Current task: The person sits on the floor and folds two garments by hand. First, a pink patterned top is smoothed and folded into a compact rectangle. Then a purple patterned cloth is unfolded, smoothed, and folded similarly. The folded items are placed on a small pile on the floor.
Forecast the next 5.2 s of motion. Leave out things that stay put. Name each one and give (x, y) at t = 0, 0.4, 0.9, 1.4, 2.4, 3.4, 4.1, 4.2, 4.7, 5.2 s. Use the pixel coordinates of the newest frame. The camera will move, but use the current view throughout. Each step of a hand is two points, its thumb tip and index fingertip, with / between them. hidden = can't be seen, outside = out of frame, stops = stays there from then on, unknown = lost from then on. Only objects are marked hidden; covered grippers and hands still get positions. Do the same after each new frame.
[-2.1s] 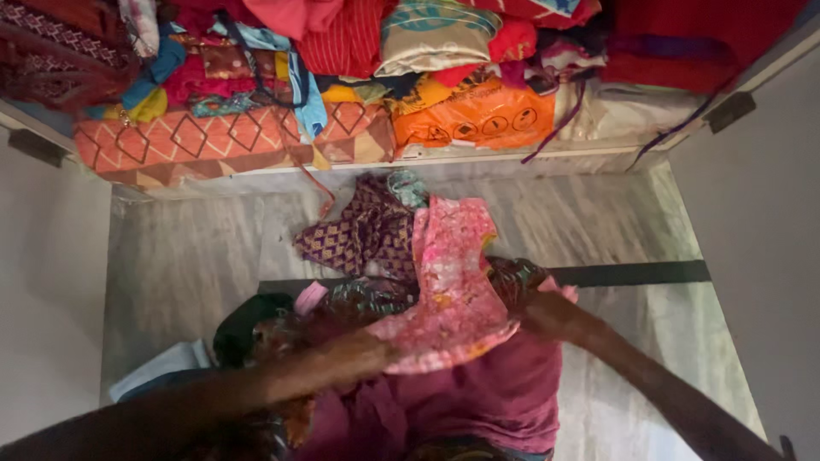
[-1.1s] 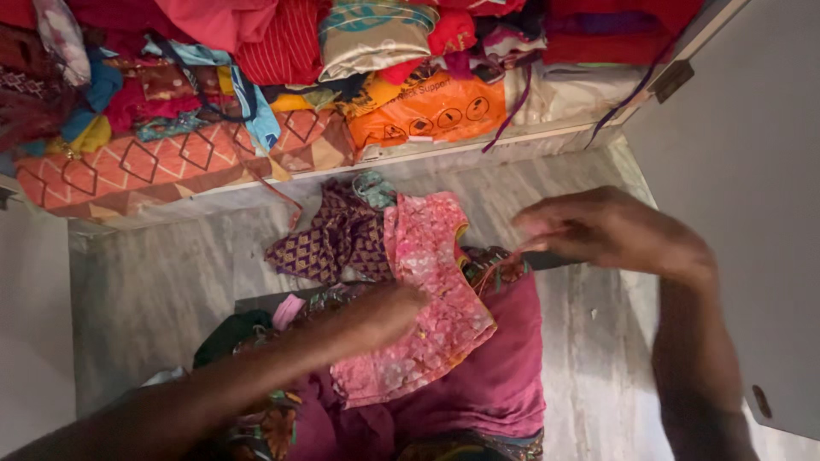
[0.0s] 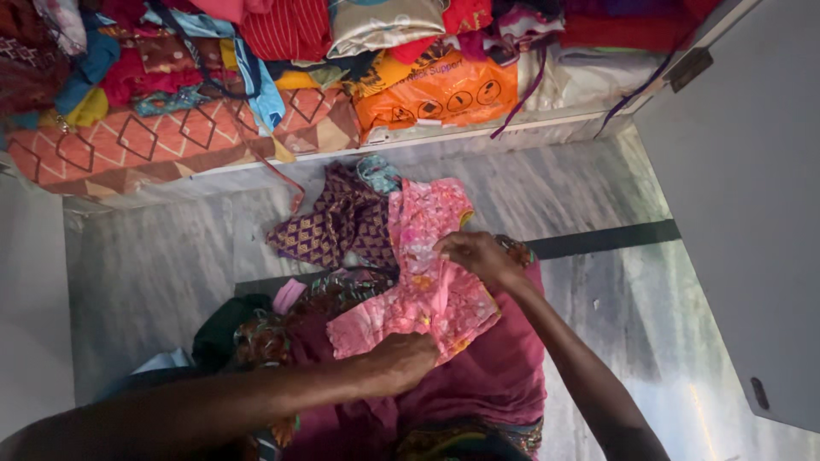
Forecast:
pink floral top: (427, 284) (423, 290) (427, 286) (443, 290) (467, 273) (514, 288) (529, 285) (525, 286) (515, 263) (489, 248)
left hand: (419, 364)/(423, 362) (360, 386)/(368, 356) (372, 366)/(370, 367) (377, 337)/(386, 342) (496, 319)/(497, 278) (515, 272)/(488, 234) (489, 270)/(475, 242) (487, 264)/(467, 235) (434, 195)/(420, 175) (478, 195)/(460, 160)
right hand: (449, 257)/(440, 250) (445, 307)/(435, 284) (474, 341)/(459, 316) (507, 353)/(489, 336) (540, 336)/(543, 323) (581, 297)/(557, 284) (579, 282)/(596, 255) (572, 283)/(589, 254) (541, 259)/(548, 234) (543, 244)/(542, 229)

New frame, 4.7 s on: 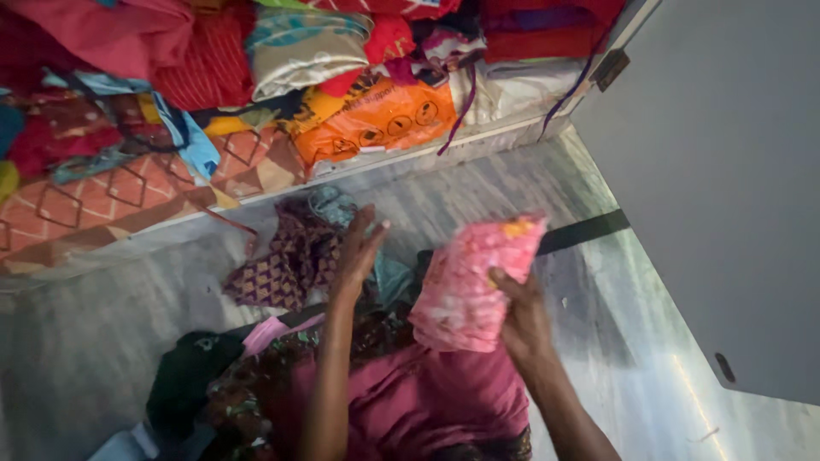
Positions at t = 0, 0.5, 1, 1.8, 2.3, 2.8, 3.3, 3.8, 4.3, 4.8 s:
pink floral top: (471, 284) (446, 273) (469, 288) (467, 294) (469, 295) (480, 288) (471, 262) (451, 227) (444, 229) (441, 219)
left hand: (388, 226)/(372, 207) (426, 223)/(405, 191) (500, 292)/(484, 257) (451, 278)/(440, 258) (417, 258)/(410, 241) (451, 250)/(438, 224) (397, 256)/(410, 249) (383, 249)/(398, 241) (358, 237)/(373, 227) (351, 239)/(367, 228)
right hand: (495, 277)/(498, 251) (495, 262)/(493, 246) (530, 280)/(567, 262) (479, 285)/(495, 256) (540, 292)/(516, 290) (523, 267)/(527, 236) (514, 227)/(483, 211) (552, 167)/(519, 153) (570, 163)/(545, 140) (552, 155)/(518, 138)

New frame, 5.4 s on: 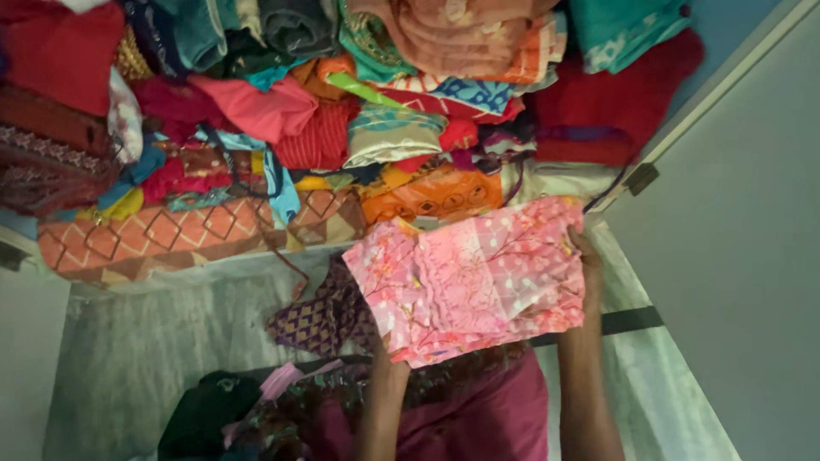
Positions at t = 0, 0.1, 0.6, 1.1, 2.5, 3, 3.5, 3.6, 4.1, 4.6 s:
pink floral top: (471, 282) (465, 277) (474, 291) (482, 303) (451, 305) (438, 303) (448, 300) (446, 298) (428, 297) (403, 300)
left hand: (387, 296)/(402, 288) (386, 292)/(401, 285) (392, 289)/(407, 280) (385, 296)/(400, 283) (407, 309)/(420, 302) (392, 302)/(405, 296) (396, 301)/(410, 295) (394, 301)/(408, 294) (391, 305)/(405, 298) (386, 308)/(400, 303)
right hand: (572, 227)/(551, 222) (569, 223)/(553, 220) (542, 278)/(507, 262) (565, 288)/(528, 270) (551, 291)/(500, 272) (550, 272)/(536, 254) (533, 257)/(543, 237) (537, 258)/(547, 237) (509, 262)/(527, 245) (440, 318)/(434, 284)

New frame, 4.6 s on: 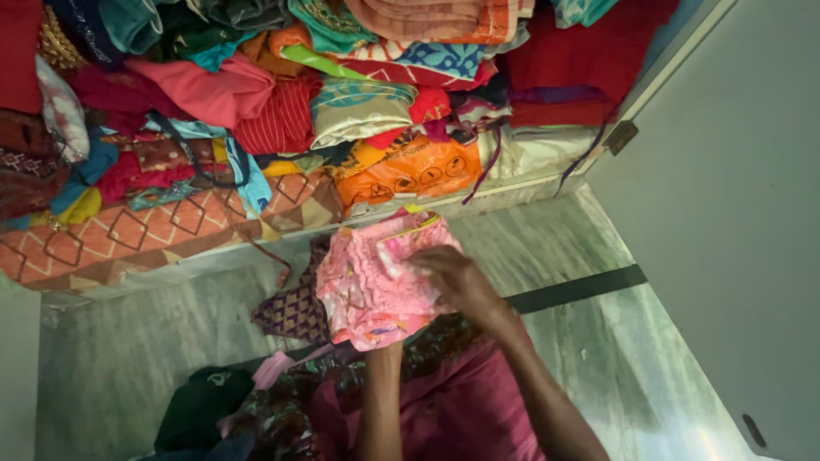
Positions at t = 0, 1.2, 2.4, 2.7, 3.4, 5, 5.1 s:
pink floral top: (387, 278) (360, 284) (353, 282) (370, 276) (370, 277) (371, 276) (365, 276)
left hand: (373, 287)/(387, 280) (303, 294)/(317, 280) (351, 230)/(344, 228) (346, 293)/(325, 281) (359, 280)/(333, 265) (312, 293)/(299, 277) (322, 297)/(318, 272)
right hand: (424, 293)/(414, 260) (410, 261)/(397, 257) (381, 271)/(380, 252) (422, 245)/(403, 243) (430, 250)/(426, 252) (429, 258)/(422, 251) (429, 258)/(420, 251)

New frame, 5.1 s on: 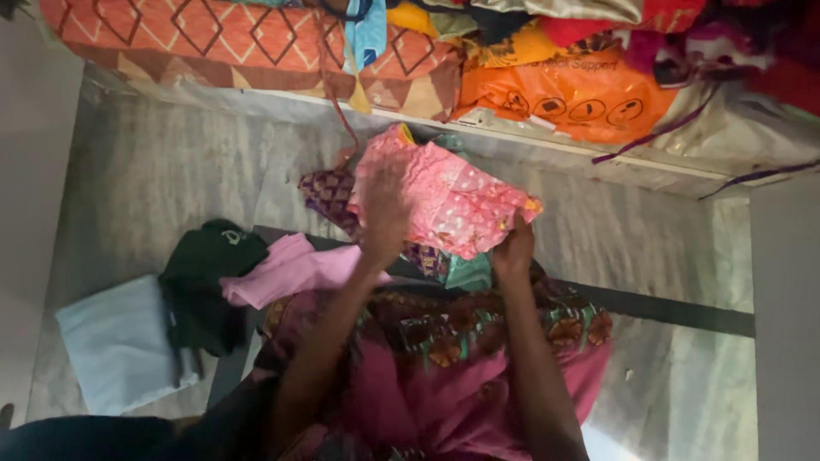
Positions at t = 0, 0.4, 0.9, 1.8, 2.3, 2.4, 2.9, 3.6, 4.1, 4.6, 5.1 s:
left hand: (382, 197)/(392, 165) (467, 194)/(454, 157) (476, 251)/(459, 201) (466, 223)/(457, 207) (438, 207)/(441, 193) (442, 202)/(433, 185) (419, 198)/(394, 177) (428, 182)/(428, 149) (456, 214)/(455, 179) (434, 185)/(422, 149) (429, 203)/(419, 171)
right hand: (518, 215)/(511, 200) (524, 214)/(518, 202) (523, 215)/(523, 197) (496, 209)/(480, 197) (470, 216)/(480, 193) (466, 217)/(478, 191) (427, 244)/(438, 210) (406, 250)/(409, 222) (412, 252)/(414, 220) (475, 220)/(492, 196) (439, 209)/(461, 182)

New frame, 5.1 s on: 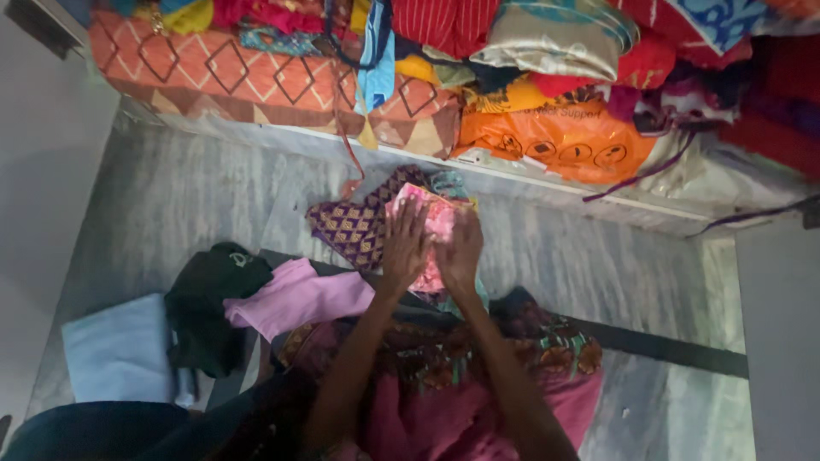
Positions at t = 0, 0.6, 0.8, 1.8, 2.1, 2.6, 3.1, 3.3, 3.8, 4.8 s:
pink floral top: (429, 237) (427, 245) (426, 242) (423, 221) (439, 230) (429, 229) (427, 234) (425, 232) stops
left hand: (432, 235)/(422, 205) (438, 231)/(419, 206) (436, 234)/(420, 214) (400, 237)/(404, 234) (404, 237)/(410, 231) (408, 233)/(407, 222) (381, 218)/(375, 206) (373, 216)/(373, 205) (363, 204)/(366, 209) (455, 228)/(456, 197)
right hand: (441, 241)/(463, 216) (448, 248)/(455, 239) (443, 254)/(445, 241) (411, 260)/(406, 244) (400, 263)/(401, 233) (407, 243)/(409, 211) (420, 257)/(428, 228) (420, 256)/(429, 228) (418, 257)/(424, 228) (419, 260)/(426, 235)

